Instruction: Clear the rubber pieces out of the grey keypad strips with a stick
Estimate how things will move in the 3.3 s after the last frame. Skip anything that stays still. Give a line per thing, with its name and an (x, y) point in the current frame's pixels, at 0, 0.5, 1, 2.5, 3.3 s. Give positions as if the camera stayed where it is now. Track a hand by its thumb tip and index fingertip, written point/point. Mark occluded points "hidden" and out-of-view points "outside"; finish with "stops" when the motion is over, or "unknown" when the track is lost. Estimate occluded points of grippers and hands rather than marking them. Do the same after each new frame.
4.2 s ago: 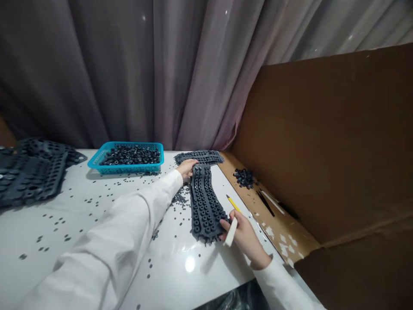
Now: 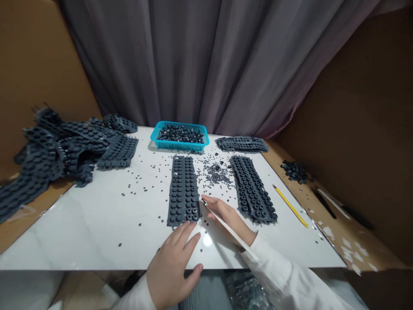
white stick: (230, 229) (222, 227) (222, 218) (221, 197) (217, 189)
right hand: (210, 214)/(204, 209) (200, 218)/(196, 213) (202, 208)/(199, 204) (204, 184)/(202, 183) (201, 179)/(199, 178)

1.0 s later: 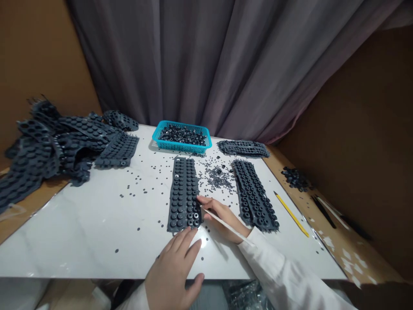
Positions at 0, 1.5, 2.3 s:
white stick: (226, 226) (224, 203) (220, 195)
right hand: (206, 215)/(202, 210) (207, 188)/(205, 187) (205, 183)/(202, 182)

